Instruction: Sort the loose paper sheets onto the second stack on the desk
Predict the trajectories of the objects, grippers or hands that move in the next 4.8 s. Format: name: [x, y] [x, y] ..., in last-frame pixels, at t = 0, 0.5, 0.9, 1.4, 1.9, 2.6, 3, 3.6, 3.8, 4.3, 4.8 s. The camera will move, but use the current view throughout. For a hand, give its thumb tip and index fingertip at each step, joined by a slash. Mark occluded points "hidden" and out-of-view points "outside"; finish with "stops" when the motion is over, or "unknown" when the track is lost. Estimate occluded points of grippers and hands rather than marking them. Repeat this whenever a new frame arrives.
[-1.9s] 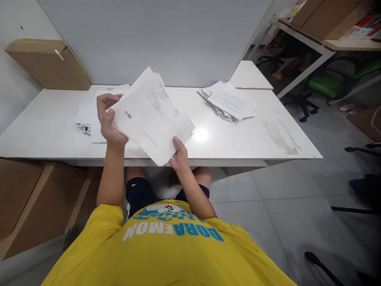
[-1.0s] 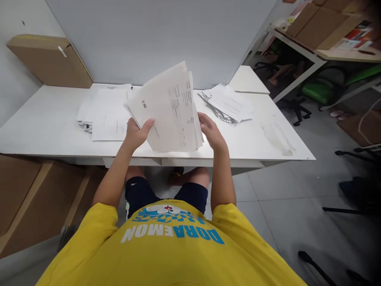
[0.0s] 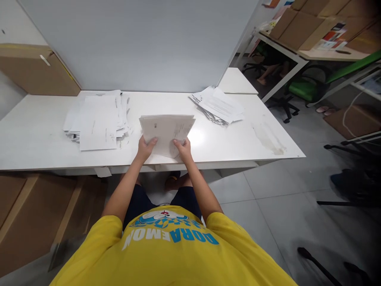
white paper bundle with small black logo: [167, 135] [165, 149] [176, 161] [167, 154] [172, 154] [170, 147] [171, 143] [171, 146] [175, 147] [235, 93] [221, 101]
left hand: [157, 138]/[154, 132] [156, 141]/[156, 139] [154, 151]/[156, 150] [145, 145]/[146, 140] [145, 142]/[147, 137] [151, 139]/[154, 133] stops
right hand: [174, 139]/[175, 134] [181, 147]/[177, 143] [175, 171]/[176, 163] [162, 164]/[166, 157] [167, 162]/[170, 157] [168, 156]/[170, 150] [167, 156]/[168, 153] [167, 156]/[169, 150] [172, 157]/[174, 152] [222, 103]/[226, 102] [216, 99]/[209, 99]

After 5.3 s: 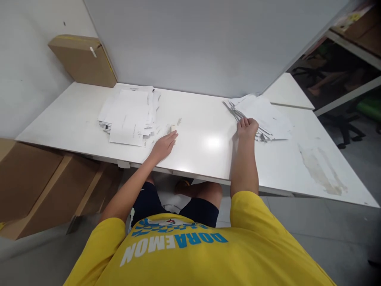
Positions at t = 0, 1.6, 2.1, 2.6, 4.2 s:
white paper bundle with sparse text and signature: [130, 117] [147, 143] [146, 140] [143, 147] [138, 119]
left hand: [175, 141]/[180, 135] [121, 120]/[115, 115] [120, 122]/[114, 118] [113, 124]/[110, 119] [121, 116]/[119, 116]
right hand: [251, 119]/[248, 117] [152, 150]/[153, 144] [150, 152]/[158, 139] [156, 145]/[154, 142] [143, 118]/[147, 113]

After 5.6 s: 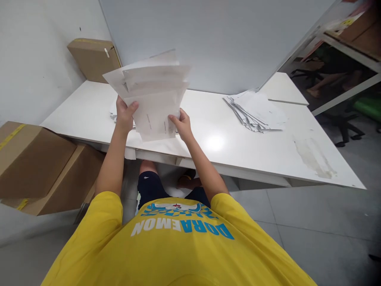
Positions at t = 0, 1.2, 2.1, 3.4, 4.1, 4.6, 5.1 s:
white paper bundle with sparse text and signature: [153, 98] [147, 150] [166, 163] [175, 155] [181, 173] [183, 166] [188, 172]
left hand: [137, 99]/[129, 87] [105, 115]/[127, 106] unknown
right hand: [169, 113]/[169, 112] [162, 145]/[159, 140] [176, 154]/[175, 149] [191, 115]/[175, 113] [197, 128]/[183, 131] unknown

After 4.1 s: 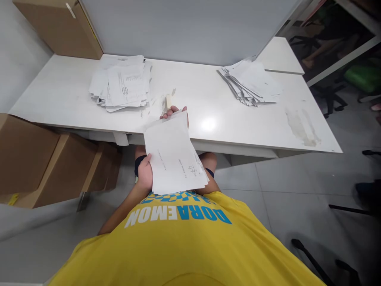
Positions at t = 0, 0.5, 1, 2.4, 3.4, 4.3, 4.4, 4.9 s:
white paper bundle with sparse text and signature: [174, 154] [175, 147] [180, 152] [181, 143] [191, 120] [203, 119] [215, 116] [255, 73]
left hand: [151, 155]/[159, 147] [158, 148]/[166, 143] [163, 156]/[169, 150] [171, 140]/[173, 127] [161, 112]/[169, 104] [159, 112]/[170, 105] stops

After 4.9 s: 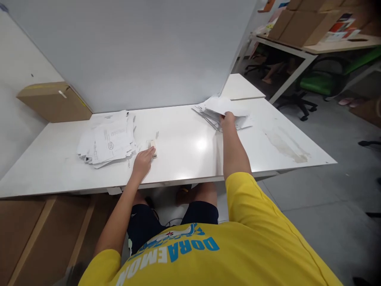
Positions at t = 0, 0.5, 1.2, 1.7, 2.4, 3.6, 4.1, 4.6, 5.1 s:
white paper bundle with sparse text and signature: [226, 110] [228, 115] stops
white paper bundle with oval logo: [112, 141] [112, 141] [112, 141] [120, 146] [124, 151] [122, 158] [115, 165] [125, 205] [156, 236]
left hand: [146, 161]/[157, 151] [145, 162]/[156, 152] [116, 158]/[106, 151] [108, 161]/[101, 157] [116, 166]/[113, 164] [105, 160]/[106, 157] [106, 163]/[102, 155] [84, 185]/[100, 169] [110, 196]/[138, 186]
right hand: [223, 110]/[225, 107] [226, 114]/[223, 117] [192, 133]/[190, 132] [135, 145]/[138, 146] [140, 149]/[140, 147] [135, 150]/[135, 148] [132, 156]/[133, 155] [145, 191]/[140, 182] [169, 210]/[163, 202]

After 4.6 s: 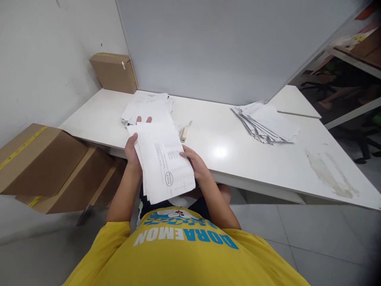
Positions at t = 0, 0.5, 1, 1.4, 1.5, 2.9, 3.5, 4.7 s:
white paper bundle with oval logo: [163, 159] [183, 189] [185, 171] [191, 166] [191, 167] [202, 152] [205, 157] [205, 155]
left hand: [138, 132]/[147, 126] [154, 148]/[174, 150] [173, 135]/[181, 141] [177, 160]/[180, 159] [181, 164]/[183, 162] [177, 135]/[183, 131] [181, 137]/[185, 133] [183, 139]/[190, 134]
right hand: [179, 155]/[175, 148] [195, 177]/[190, 171] [197, 161]/[194, 158] [204, 159]/[203, 155] [204, 165]/[202, 161] [196, 159]/[196, 155] [197, 163]/[198, 160] [198, 161]/[202, 155]

